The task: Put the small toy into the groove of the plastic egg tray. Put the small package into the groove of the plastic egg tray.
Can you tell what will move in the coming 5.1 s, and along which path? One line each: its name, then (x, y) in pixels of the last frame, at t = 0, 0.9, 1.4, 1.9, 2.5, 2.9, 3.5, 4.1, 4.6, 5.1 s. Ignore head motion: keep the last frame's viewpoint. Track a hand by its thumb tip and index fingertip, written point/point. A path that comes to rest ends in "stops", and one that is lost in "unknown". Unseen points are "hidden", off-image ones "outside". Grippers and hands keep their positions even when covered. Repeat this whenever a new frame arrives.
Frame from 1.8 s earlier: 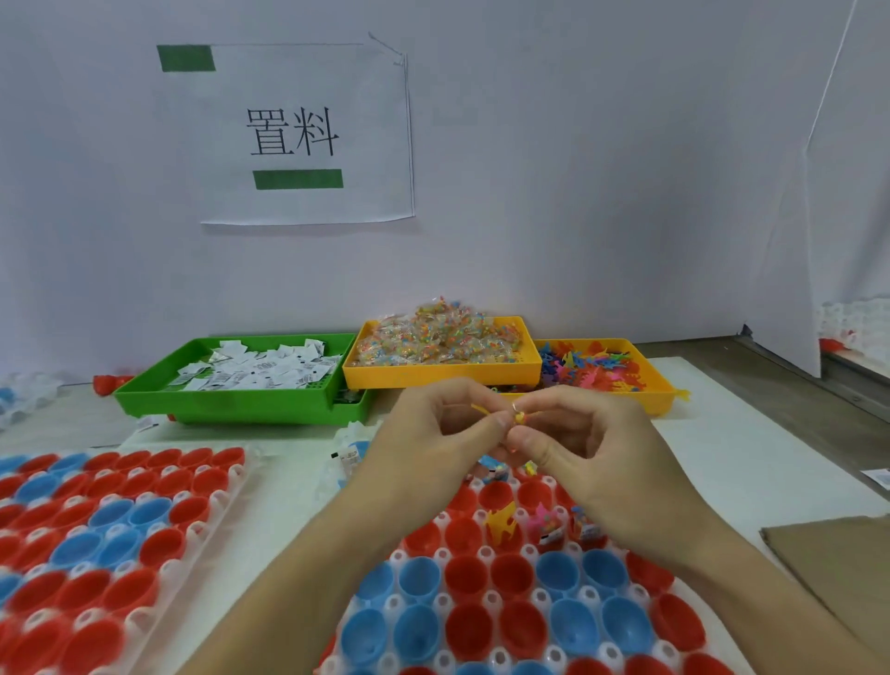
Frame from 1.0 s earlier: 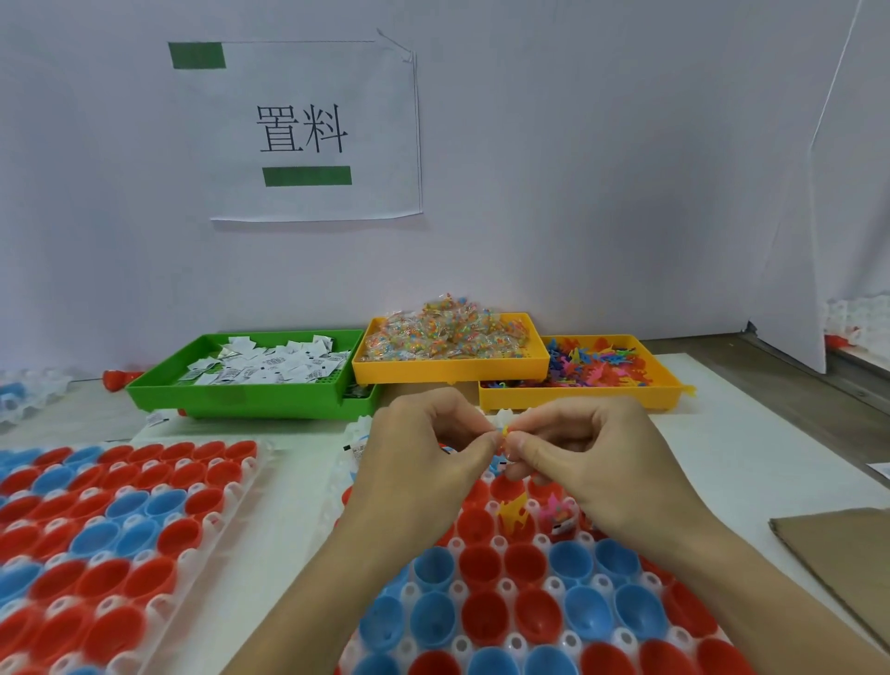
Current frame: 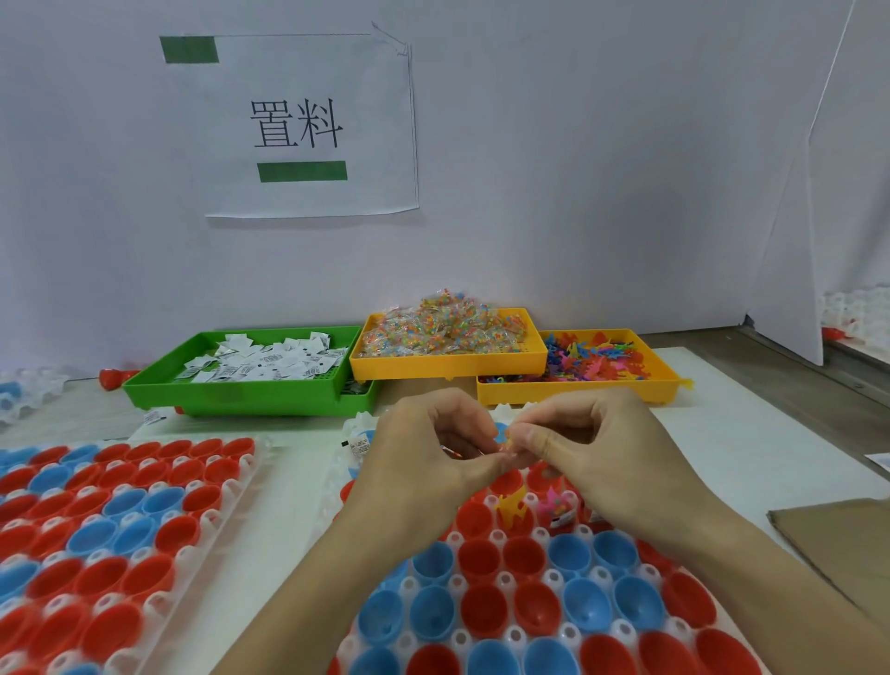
clear packet of colorful bits: (506, 447) (505, 505) (504, 508) (512, 509) (514, 516) stops
small white printed sachet: hidden hidden hidden hidden (314, 333) (276, 343) (329, 311) (499, 405) (494, 449) (539, 485)
left hand: (527, 461)/(503, 445) (426, 405)/(435, 415) (336, 344)/(344, 336) (322, 366)/(317, 364) (307, 310)/(309, 312) (264, 335)/(274, 345) (332, 305)/(345, 303) (469, 403)/(501, 403) (514, 469)/(509, 452) (503, 515)/(521, 508)
right hand: (509, 428)/(499, 434) (502, 485)/(493, 493) (488, 495)/(486, 495) (501, 494)/(514, 503) (503, 457)/(500, 457) (504, 459)/(501, 463) (514, 428)/(513, 438) (516, 409)/(517, 416) (496, 430)/(492, 434) (541, 465)/(531, 477)

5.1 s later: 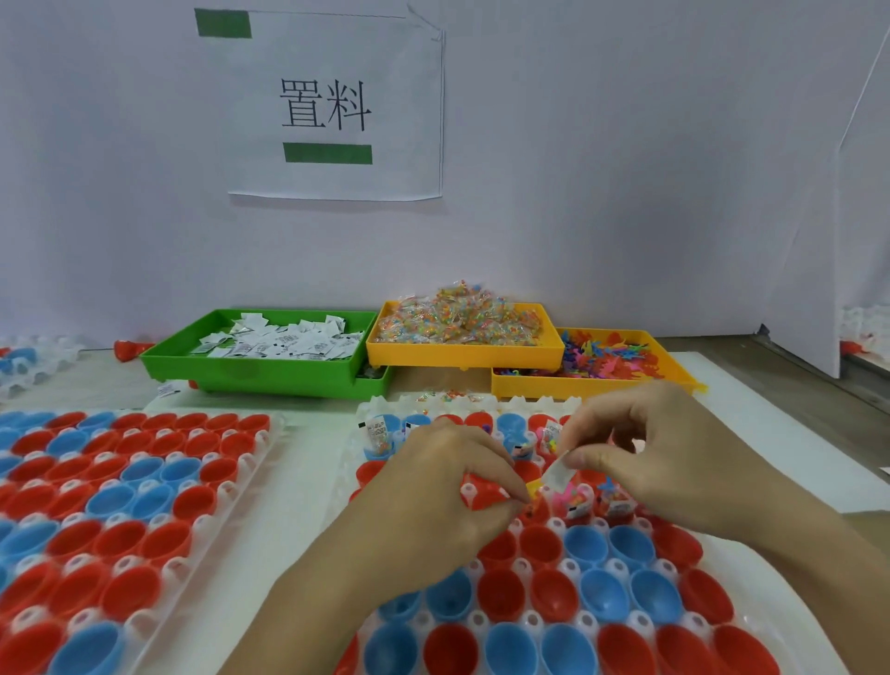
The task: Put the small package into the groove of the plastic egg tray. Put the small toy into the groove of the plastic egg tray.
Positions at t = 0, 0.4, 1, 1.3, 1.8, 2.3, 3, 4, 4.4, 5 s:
small white printed sachet: (559, 475) (542, 499) hidden hidden hidden (538, 509) stops
small pink plastic toy: hidden hidden hidden hidden hidden hidden hidden (487, 470) (493, 482) (490, 503)
left hand: (522, 502)/(541, 496) (514, 498)/(538, 484) (510, 497)/(537, 485) (505, 494)/(536, 489) (505, 496)/(536, 489) (457, 429)/(492, 434) (373, 383)/(385, 387) (489, 460)/(500, 440) (488, 478)/(500, 480) (489, 489)/(494, 487)
right hand: (561, 456)/(554, 465) (540, 487)/(530, 498) (533, 497)/(522, 510) (533, 495)/(511, 507) (535, 483)/(500, 489) (538, 473)/(521, 467) (615, 358)/(607, 337) (493, 458)/(473, 445) (493, 460)/(471, 436) (489, 469)/(468, 459)

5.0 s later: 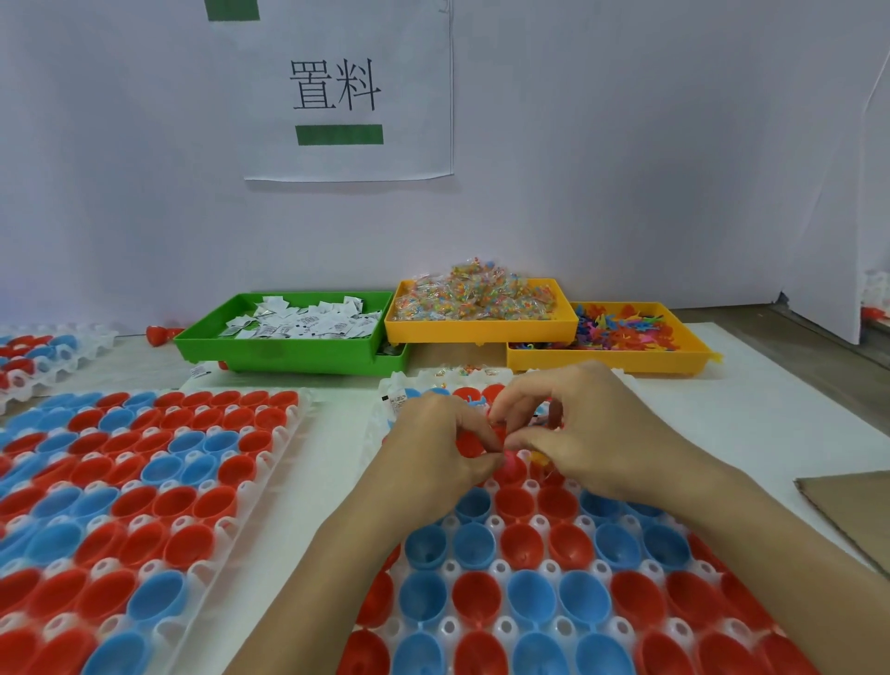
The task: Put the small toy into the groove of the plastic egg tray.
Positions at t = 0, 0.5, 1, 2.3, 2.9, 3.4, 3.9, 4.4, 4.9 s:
clear packet of colorful bits: hidden hidden (517, 294) (508, 401) (503, 416) (508, 459) (500, 472) (506, 468) (508, 467)
left hand: (507, 455)/(512, 452) (514, 446)/(509, 440) (459, 391)/(470, 391) (498, 399)/(513, 397) (511, 428)/(508, 419) (437, 372)/(447, 379) (411, 339)/(421, 345) (349, 326)/(339, 322) (345, 331)/(342, 328)
right hand: (506, 436)/(487, 426) (529, 296)/(529, 311) (513, 305)/(521, 297) (510, 399)/(508, 396) (507, 411)/(500, 415) (495, 443)/(499, 449) (488, 460)/(489, 452) (497, 449)/(484, 446) (503, 445)/(486, 445)

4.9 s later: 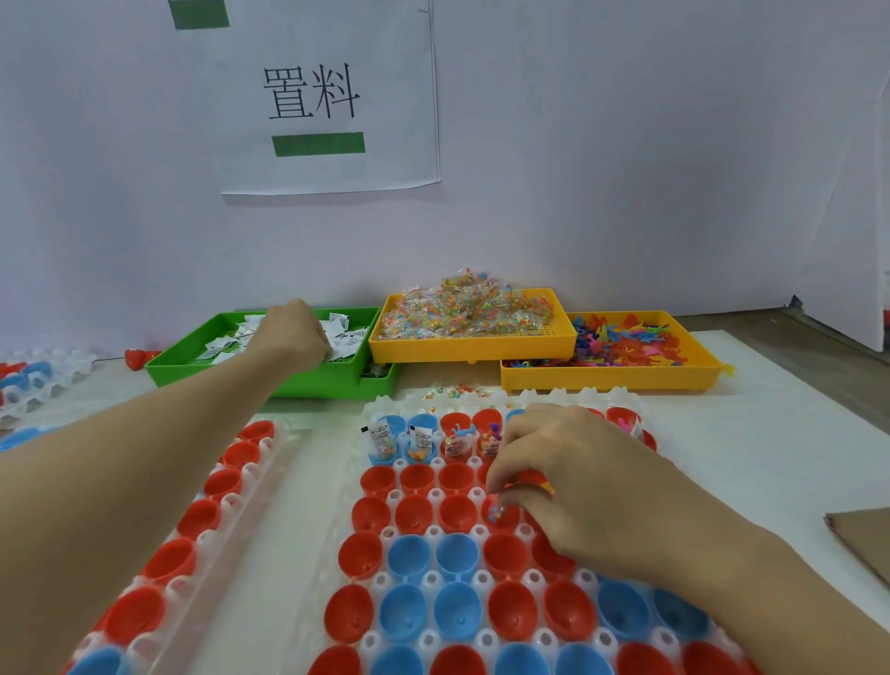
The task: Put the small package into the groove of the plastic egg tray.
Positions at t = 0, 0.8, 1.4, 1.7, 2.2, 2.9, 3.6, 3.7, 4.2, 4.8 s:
small white printed sachet: hidden (324, 314) (317, 322) (313, 322) (306, 331) (303, 307) (314, 324) (325, 324) (398, 318) (508, 413)
left hand: (328, 352)/(326, 349) (314, 294)/(312, 293) (295, 305)/(293, 294) (290, 311)/(308, 303) (295, 312)/(303, 309) (297, 304)/(301, 295) (289, 312)/(316, 301) (295, 313)/(317, 304) (402, 303)/(396, 278) (511, 424)/(517, 387)
right hand: (492, 486)/(473, 485) (487, 464)/(466, 449) (492, 453)/(470, 443) (493, 450)/(469, 439) (497, 447)/(471, 440) (495, 451)/(471, 440) (496, 448)/(472, 435) (496, 449)/(472, 436) (509, 412)/(490, 410) (490, 402)/(480, 454)

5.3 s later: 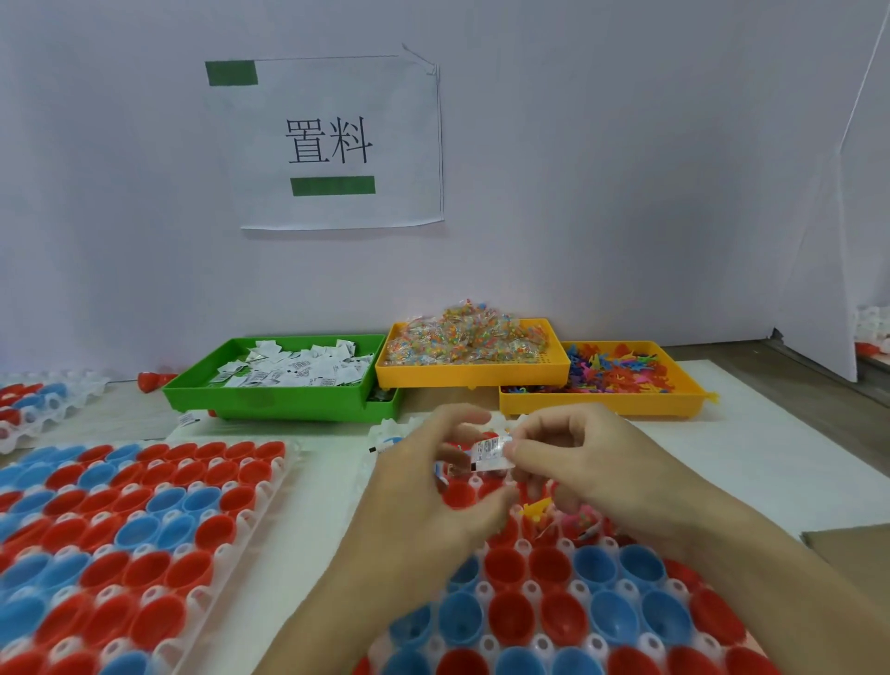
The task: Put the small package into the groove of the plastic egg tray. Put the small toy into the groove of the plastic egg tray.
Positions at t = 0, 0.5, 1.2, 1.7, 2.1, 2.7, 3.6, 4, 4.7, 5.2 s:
small white printed sachet: (491, 454) (480, 453) (501, 526) (505, 518) (501, 525) (489, 534) (499, 532) stops
left hand: (524, 493)/(507, 419) (484, 464)/(476, 464) (444, 441)/(443, 442) (505, 536)/(489, 520) (501, 513)/(496, 503) (495, 516)/(496, 510) (514, 532)/(500, 519) (518, 529)/(490, 524) (384, 422)/(395, 425) (383, 423)/(395, 427)
right hand: (498, 444)/(503, 473) (482, 450)/(481, 454) (491, 504)/(483, 516) (508, 493)/(494, 511) (498, 504)/(482, 518) (494, 518)/(480, 529) (493, 511)/(479, 522) (539, 431)/(528, 420) (603, 386)/(611, 382) (621, 345)/(618, 348)

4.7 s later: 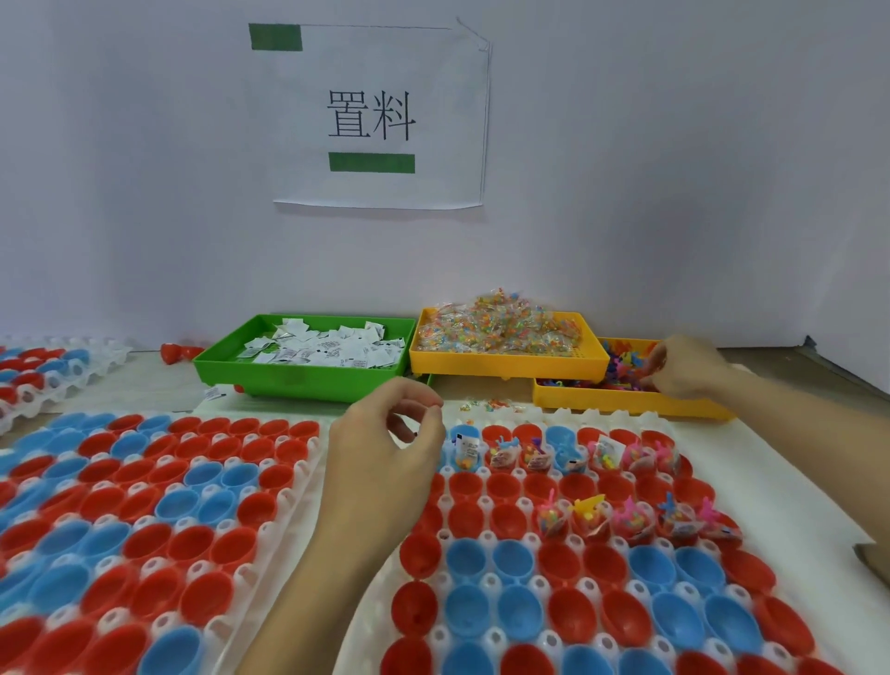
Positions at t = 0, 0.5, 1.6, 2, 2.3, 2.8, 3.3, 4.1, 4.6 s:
small red plastic toy: hidden (665, 351) (542, 454) (541, 443) (514, 443) (502, 500) (510, 513) stops
clear packet of colorful bits: hidden hidden hidden hidden hidden hidden hidden (494, 327) (531, 368)
left hand: (436, 408)/(450, 411) (435, 408)/(451, 414) (539, 469)/(544, 454) (527, 463)/(548, 437) (503, 427)/(521, 435) (515, 477)/(532, 474) (527, 477)/(532, 462) (468, 423)/(481, 435) (481, 427)/(501, 438)
right hand: (637, 384)/(645, 381) (659, 344)/(655, 346) (553, 454)/(541, 438) (552, 438)/(546, 444) (552, 443)/(546, 463) (577, 419)/(565, 425) (563, 338)/(555, 340) (499, 314)/(499, 314) (528, 351)/(522, 357)

